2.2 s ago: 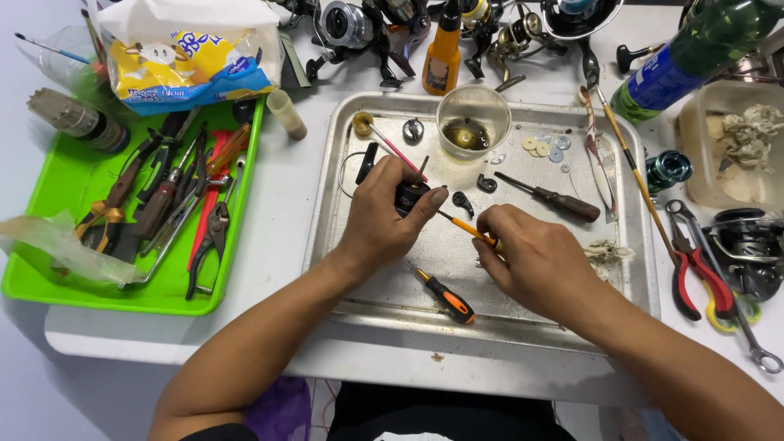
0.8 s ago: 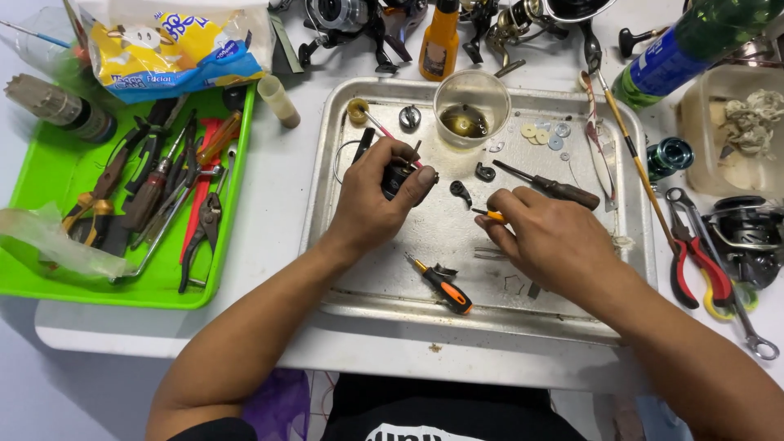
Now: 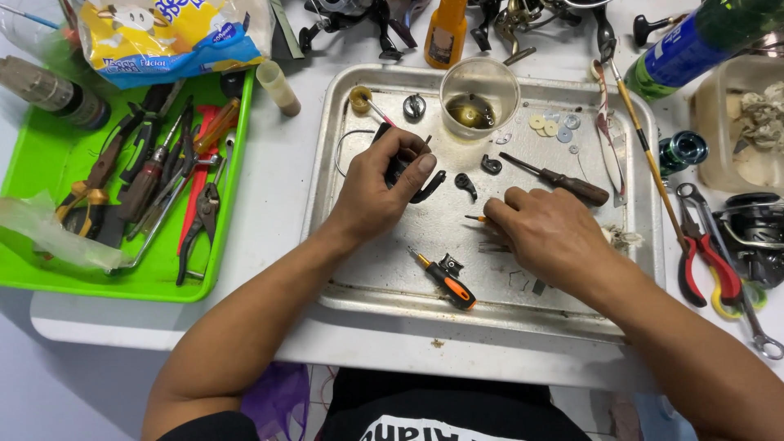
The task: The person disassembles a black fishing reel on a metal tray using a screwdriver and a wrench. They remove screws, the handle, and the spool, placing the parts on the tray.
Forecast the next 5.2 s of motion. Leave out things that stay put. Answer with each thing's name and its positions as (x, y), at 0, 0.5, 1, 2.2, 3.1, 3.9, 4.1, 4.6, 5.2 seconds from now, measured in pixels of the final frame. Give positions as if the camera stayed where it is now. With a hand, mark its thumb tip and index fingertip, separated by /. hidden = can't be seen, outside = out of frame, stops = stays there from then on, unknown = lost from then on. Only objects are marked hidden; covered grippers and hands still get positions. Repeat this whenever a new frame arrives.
small black plastic cover: (450, 265) (448, 265) hidden (469, 249) stops
metal tweezers: (494, 247) (494, 247) (494, 247) (494, 247) (494, 247) (494, 247) (494, 247) (504, 261) (496, 215)
left hand: (433, 158)/(426, 157) (433, 159)/(426, 157) (432, 158)/(427, 156) (424, 151)/(423, 154) (412, 149)/(416, 156) (428, 187)/(421, 133) (426, 187)/(420, 130) (417, 173)/(413, 125) (433, 198)/(433, 141)
right hand: (493, 221)/(497, 220) (460, 273)/(442, 256) (465, 246)/(470, 241) (459, 298)/(463, 288) (509, 125)/(518, 128) (450, 170)/(455, 153) (451, 176)/(457, 157) (513, 231)/(506, 221) (505, 219)/(494, 212)

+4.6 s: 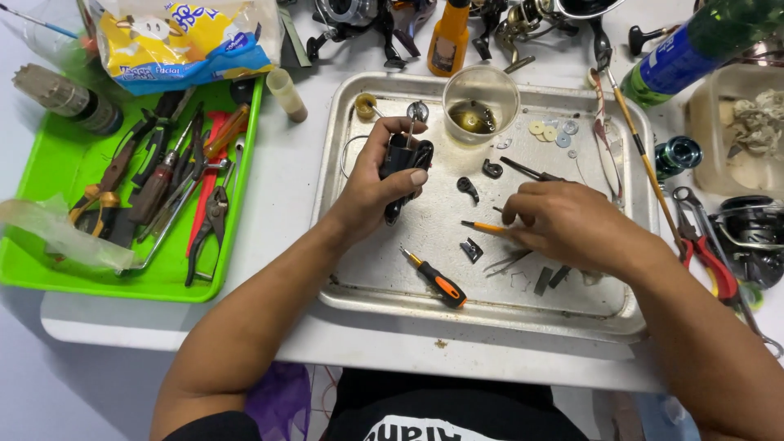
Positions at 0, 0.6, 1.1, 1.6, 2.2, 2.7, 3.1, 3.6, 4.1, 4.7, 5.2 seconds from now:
black fishing reel body: (402, 164) (418, 179) (431, 196) (432, 198) (436, 205) (437, 204) (435, 204) (435, 205) (437, 207) (423, 185) (409, 174)
metal tweezers: (507, 261) (497, 216) (504, 215) (507, 211) (501, 218) (488, 217) (484, 217) (487, 218) (497, 211) (488, 205) (468, 161)
small metal spring: hidden hidden hidden hidden hidden hidden hidden hidden hidden (472, 207) (455, 164)
left hand: (422, 176)/(418, 130) (438, 200)/(437, 146) (450, 221)/(452, 162) (454, 226)/(455, 167) (456, 232)/(458, 169) (456, 233)/(460, 169) (456, 233)/(457, 169) (459, 231)/(459, 168) (462, 236)/(459, 170) (446, 214)/(438, 145) (414, 172)/(421, 132)
right hand: (515, 234)/(508, 223) (507, 220)/(496, 214) (506, 228)/(502, 205) (501, 213)/(496, 199) (491, 217)/(489, 205) (491, 215)/(487, 210) (491, 216)/(487, 214) (492, 215)/(495, 211) (488, 221)/(488, 221) (498, 207)/(496, 201) (481, 164)/(483, 161)

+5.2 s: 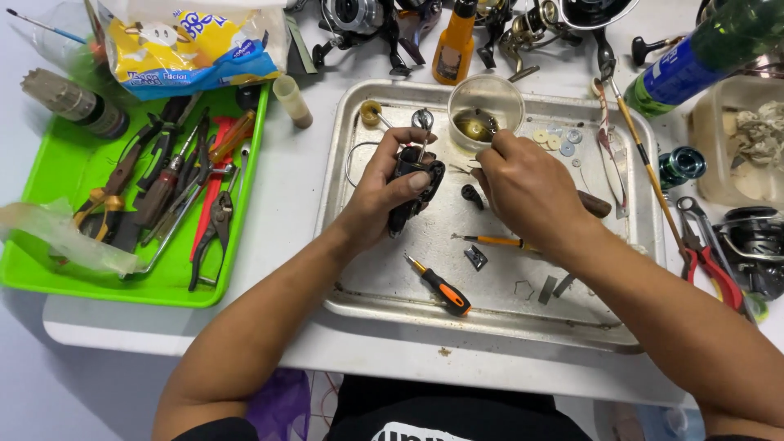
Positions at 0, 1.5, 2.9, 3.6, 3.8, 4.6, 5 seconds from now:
black fishing reel body: (414, 180) (412, 175) (410, 197) (419, 181) (421, 173) (388, 153) (400, 154)
metal tweezers: (473, 167) (532, 151) (516, 170) (515, 154) (519, 148) (435, 255) (435, 255)
left hand: (420, 179)/(427, 138) (432, 188)/(422, 130) (401, 185)/(440, 128) (378, 164)/(436, 119) (447, 181)/(443, 158) (410, 157)/(412, 117) (420, 174)/(422, 125)
right hand: (486, 169)/(487, 167) (518, 151)/(529, 142) (496, 186)/(494, 171) (498, 162)/(485, 172) (502, 157)/(490, 160) (516, 202)/(512, 183) (625, 242)/(621, 222)

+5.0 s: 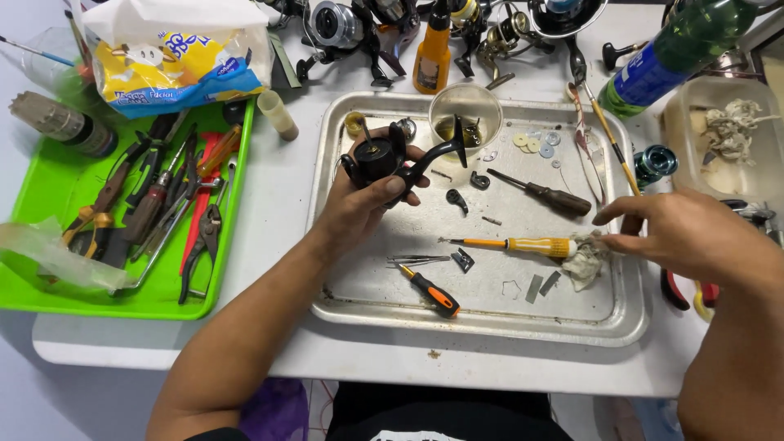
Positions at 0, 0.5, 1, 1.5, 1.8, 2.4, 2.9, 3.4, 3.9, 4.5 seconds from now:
black fishing reel body: (381, 164) (388, 172) (405, 180) (409, 185) (382, 162) (364, 154) (382, 163) (410, 197) (376, 162) (311, 138)
yellow screwdriver: (523, 245) (523, 245) (523, 245) (523, 245) (523, 245) (510, 250) (519, 242) (507, 245) (526, 246) (526, 246)
dirty crumpled rag: (586, 260) (602, 271) (406, 216) (486, 249) (559, 262) (569, 296) stops
left hand: (400, 183)/(402, 136) (369, 209)/(400, 135) (401, 248)/(412, 124) (426, 213)/(408, 131) (384, 162)/(399, 145) (393, 167)/(383, 135) (412, 182)/(400, 146) (439, 223)/(430, 173) (407, 180)/(398, 149) (319, 141)/(318, 122)
right hand: (603, 241)/(600, 222) (610, 270)/(619, 257) (412, 228)/(406, 211) (497, 237)/(486, 218) (569, 268)/(560, 251) (520, 261)/(520, 247) (522, 255)/(520, 238) (514, 245)/(521, 227) (524, 223)/(531, 206) (600, 162)/(606, 160)

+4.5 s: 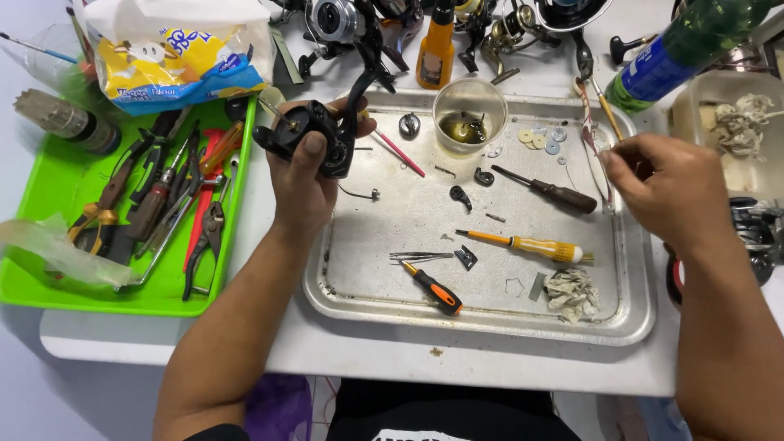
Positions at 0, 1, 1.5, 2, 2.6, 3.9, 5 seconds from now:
black fishing reel body: (311, 135) (387, 191) (412, 206) (410, 195) (399, 202) (407, 223) (403, 225)
long silver ring wrench: hidden (680, 207) (736, 271) (757, 192) (683, 159) (648, 158) (149, 160)
left hand: (319, 138)/(319, 119) (424, 222)/(413, 174) (441, 238)/(434, 186) (439, 226)/(430, 177) (411, 227)/(415, 188) (424, 261)/(428, 196) (129, 205)/(120, 209)
right hand: (605, 158)/(612, 156) (699, 217)/(695, 213) (726, 201)/(740, 201) outside outside/(750, 124) (728, 129)/(727, 124) (688, 180)/(668, 141)

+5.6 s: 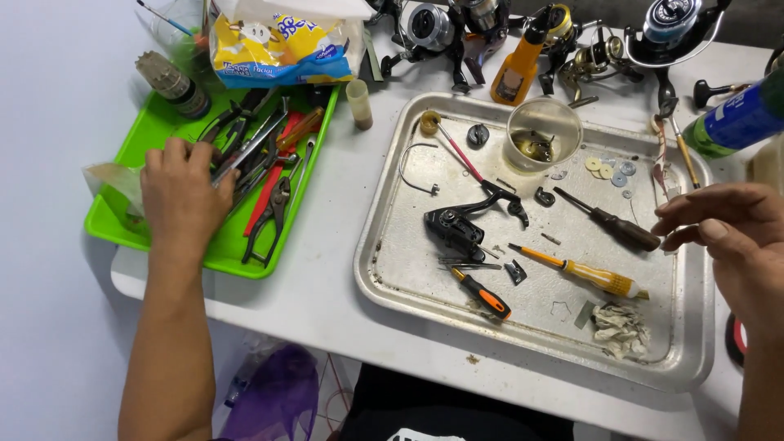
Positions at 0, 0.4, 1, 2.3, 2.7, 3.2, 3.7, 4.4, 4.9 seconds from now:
black fishing reel body: (456, 230) (456, 230) (456, 230) (463, 213) (503, 206) (494, 222) (501, 244) (489, 219) (496, 244)
silver offset ring wrench: hidden hidden (366, 128) (572, 230) (571, 256) (534, 251) (534, 269) (515, 256) (534, 272)
left hand: (232, 175)/(208, 154) (246, 201)/(233, 207) (337, 178)/(335, 178) (472, 241)/(483, 193) (520, 227)/(534, 189) (516, 236)/(528, 205) (518, 266)/(544, 237) (525, 226)/(523, 191) (514, 262)/(532, 230)
right hand: (705, 229)/(699, 201) (688, 231)/(682, 210) (638, 229)/(615, 213) (597, 243)/(586, 244) (597, 272)/(583, 267) (546, 256)/(535, 262) (546, 269)/(541, 273) (527, 264)/(516, 298) (544, 282)/(549, 296)

